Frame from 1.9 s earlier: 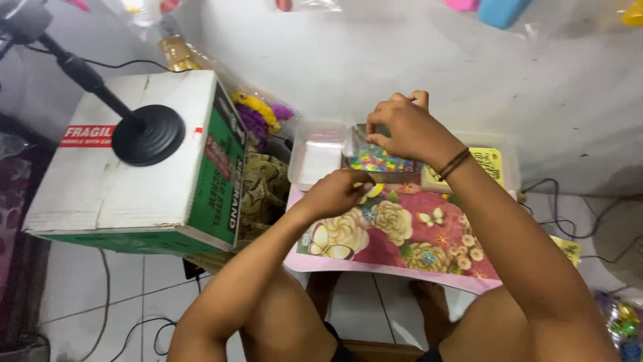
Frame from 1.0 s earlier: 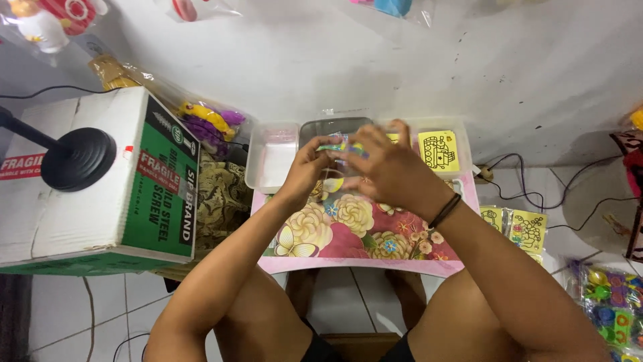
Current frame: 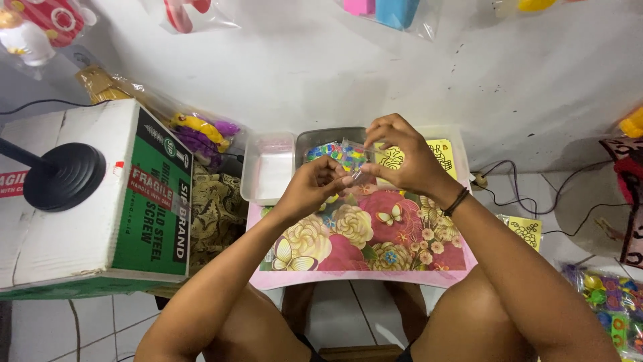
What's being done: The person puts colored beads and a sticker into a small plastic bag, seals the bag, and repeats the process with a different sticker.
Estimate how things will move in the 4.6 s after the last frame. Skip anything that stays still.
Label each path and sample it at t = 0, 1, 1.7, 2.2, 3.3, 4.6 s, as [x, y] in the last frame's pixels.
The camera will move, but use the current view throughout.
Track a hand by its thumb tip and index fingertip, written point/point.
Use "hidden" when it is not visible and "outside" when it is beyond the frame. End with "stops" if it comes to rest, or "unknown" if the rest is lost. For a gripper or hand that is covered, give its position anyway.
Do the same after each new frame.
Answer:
small clear plastic bag: [356, 166] [341, 171] [345, 169] [342, 175] [341, 196] [336, 173]
left hand: [349, 181]/[344, 177] [342, 195]/[330, 168] [335, 193]/[329, 173] [333, 197]/[334, 174] [332, 212]/[351, 165] [331, 203]/[334, 155]
right hand: [362, 169]/[365, 146] [354, 172]/[358, 170] [370, 155]/[361, 146] [359, 181]/[350, 175] [337, 214]/[329, 200] [353, 182]/[341, 172]

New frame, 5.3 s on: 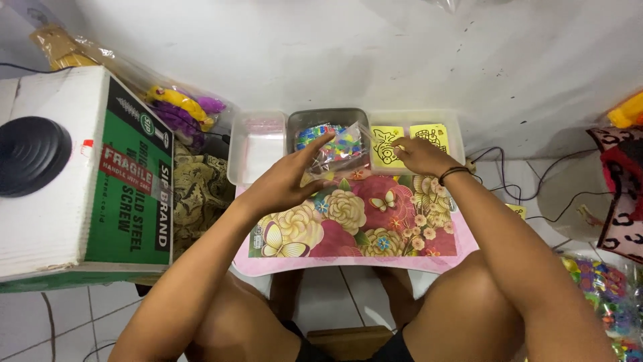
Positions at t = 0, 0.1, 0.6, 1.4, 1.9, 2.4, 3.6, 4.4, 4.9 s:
small clear plastic bag: [340, 153] [342, 150] [343, 150] [338, 149] [332, 152] [337, 151] [338, 164] [346, 174] [360, 180]
yellow fish sticker card: [387, 146] [387, 146] [391, 142] [393, 140] [383, 124] [408, 108] [355, 138] [345, 158] hidden
left hand: [327, 185]/[330, 130] [325, 186]/[331, 133] [324, 184]/[330, 133] [322, 184]/[326, 131] [319, 182]/[322, 131] [320, 185]/[322, 135] [326, 192]/[332, 146] [337, 199]/[342, 154] [332, 203]/[353, 166]
right hand: [400, 153]/[394, 148] [404, 153]/[398, 147] [397, 155]/[397, 139] [413, 139]/[410, 136] [436, 113]/[414, 100] [422, 96]/[436, 95] [406, 123]/[418, 95] [391, 137]/[389, 121] [382, 161]/[393, 159]

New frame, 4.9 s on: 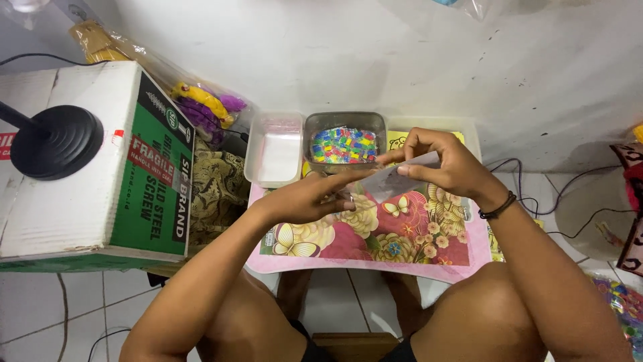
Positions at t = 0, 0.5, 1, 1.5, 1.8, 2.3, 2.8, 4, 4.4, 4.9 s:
small clear plastic bag: [377, 185] [384, 177] [381, 179] [383, 175] [386, 172] [387, 167] [377, 173] [367, 173] [357, 182] [356, 183]
yellow fish sticker card: [400, 176] [403, 167] [394, 172] [391, 169] [395, 164] [389, 168] [377, 178] [363, 178] [352, 192] [350, 191]
left hand: [348, 205]/[370, 170] [338, 196]/[358, 159] [339, 196]/[357, 169] [337, 189]/[351, 188] [337, 194]/[347, 183] [313, 179]/[327, 171] [347, 192]/[353, 180] [338, 179]/[339, 169] [341, 183]/[341, 173] [338, 186]/[339, 172]
right hand: [400, 167]/[411, 166] [406, 152]/[403, 135] [398, 165]/[403, 159] [404, 148]/[398, 141] [407, 145]/[400, 141] [415, 167]/[404, 169] [398, 172]/[398, 177] [409, 171]/[380, 138] [402, 191]/[369, 162] [388, 178]/[388, 173]

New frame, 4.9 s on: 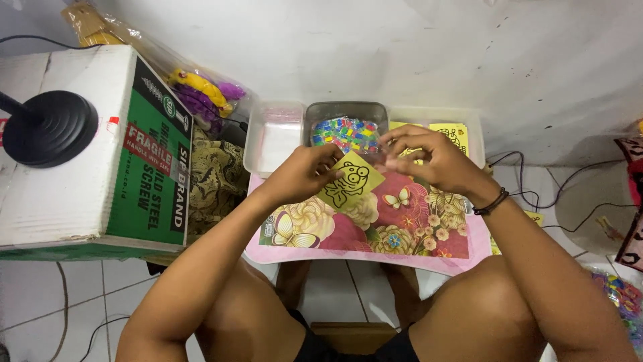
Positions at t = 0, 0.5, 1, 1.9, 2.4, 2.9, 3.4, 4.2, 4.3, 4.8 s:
small clear plastic bag: [357, 173] [307, 152] [292, 154] [290, 156] [291, 157] [289, 157] [308, 169] [325, 191] [327, 192] [334, 194]
yellow fish sticker card: [351, 181] [299, 160] [283, 164] [283, 164] [284, 166] [283, 167] [301, 179] [317, 198] [321, 199] [330, 201]
left hand: [339, 176]/[340, 161] [287, 156]/[291, 146] [272, 160]/[274, 150] [272, 160]/[276, 150] [273, 161]/[276, 152] [273, 162]/[276, 154] [289, 173]/[293, 159] [308, 189]/[315, 176] [311, 190]/[318, 177] [314, 193]/[322, 185]
right hand: [390, 167]/[390, 163] [386, 163]/[389, 162] [352, 190]/[330, 172] [334, 176]/[328, 172] [333, 172]/[326, 169] [337, 169]/[334, 165] [370, 136]/[370, 128] [370, 171]/[366, 162] [367, 174]/[363, 165] [371, 175]/[364, 172]

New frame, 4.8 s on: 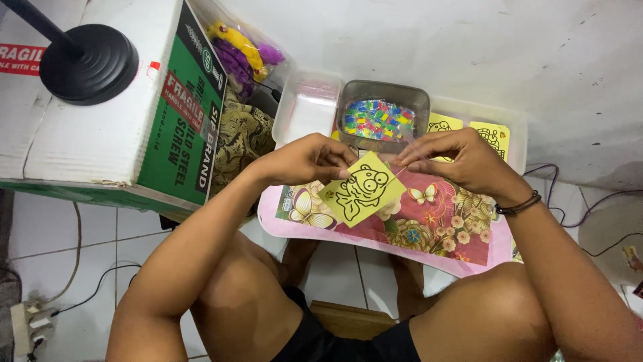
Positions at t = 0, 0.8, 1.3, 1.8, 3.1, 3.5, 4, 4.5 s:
small clear plastic bag: [368, 183] [372, 187] [373, 179] [374, 174] [361, 174] [347, 177] [336, 183] [338, 182]
yellow fish sticker card: [362, 189] [367, 193] [368, 185] [370, 179] [352, 178] [339, 179] [329, 186] [331, 185]
left hand: [347, 178]/[355, 171] [346, 173]/[355, 169] [346, 170]/[356, 167] [347, 165]/[355, 160] [337, 163]/[343, 160] [329, 166]/[335, 166] [324, 174]/[331, 175] [326, 173]/[333, 174]
right hand: [411, 170]/[404, 165] [418, 174]/[414, 169] [443, 132]/[406, 158] [443, 132]/[404, 151] [430, 122]/[414, 126] [411, 155]/[405, 139] [394, 152]/[382, 137] [398, 155]/[382, 136]

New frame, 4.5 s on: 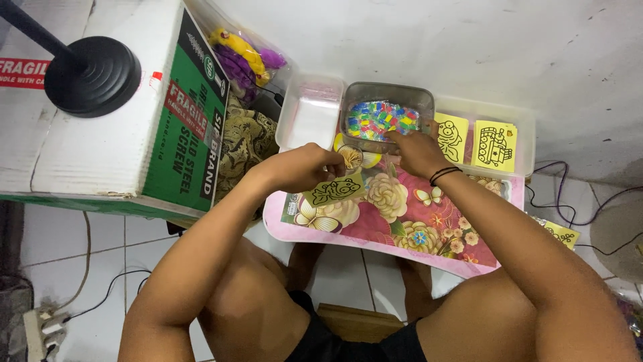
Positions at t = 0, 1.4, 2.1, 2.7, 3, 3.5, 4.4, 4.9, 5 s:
small clear plastic bag: [343, 186] [352, 183] [360, 187] [371, 190] [378, 191] [377, 194] [375, 196] [381, 200] [382, 201]
yellow fish sticker card: [336, 189] [342, 188] [348, 192] [361, 195] [370, 198] [367, 199] [365, 200] [374, 204] [376, 204]
strip packet of colored beads: hidden [407, 133] [414, 164] [408, 170] [409, 177] [406, 180] [397, 187] [389, 186] [388, 185]
left hand: [331, 177]/[338, 177] [331, 167]/[342, 163] [347, 172]/[349, 162] [364, 173]/[371, 167] [369, 173]/[377, 169] [368, 172]/[375, 165] [370, 176]/[380, 169] [377, 180]/[386, 168] [376, 178]/[386, 167]
right hand: [403, 156]/[386, 137] [414, 140]/[407, 131] [427, 161]/[422, 144] [415, 169]/[412, 132] [406, 176]/[405, 145] [407, 184]/[401, 173] [392, 192]/[402, 193] [391, 189]/[410, 186] [393, 185]/[404, 185]

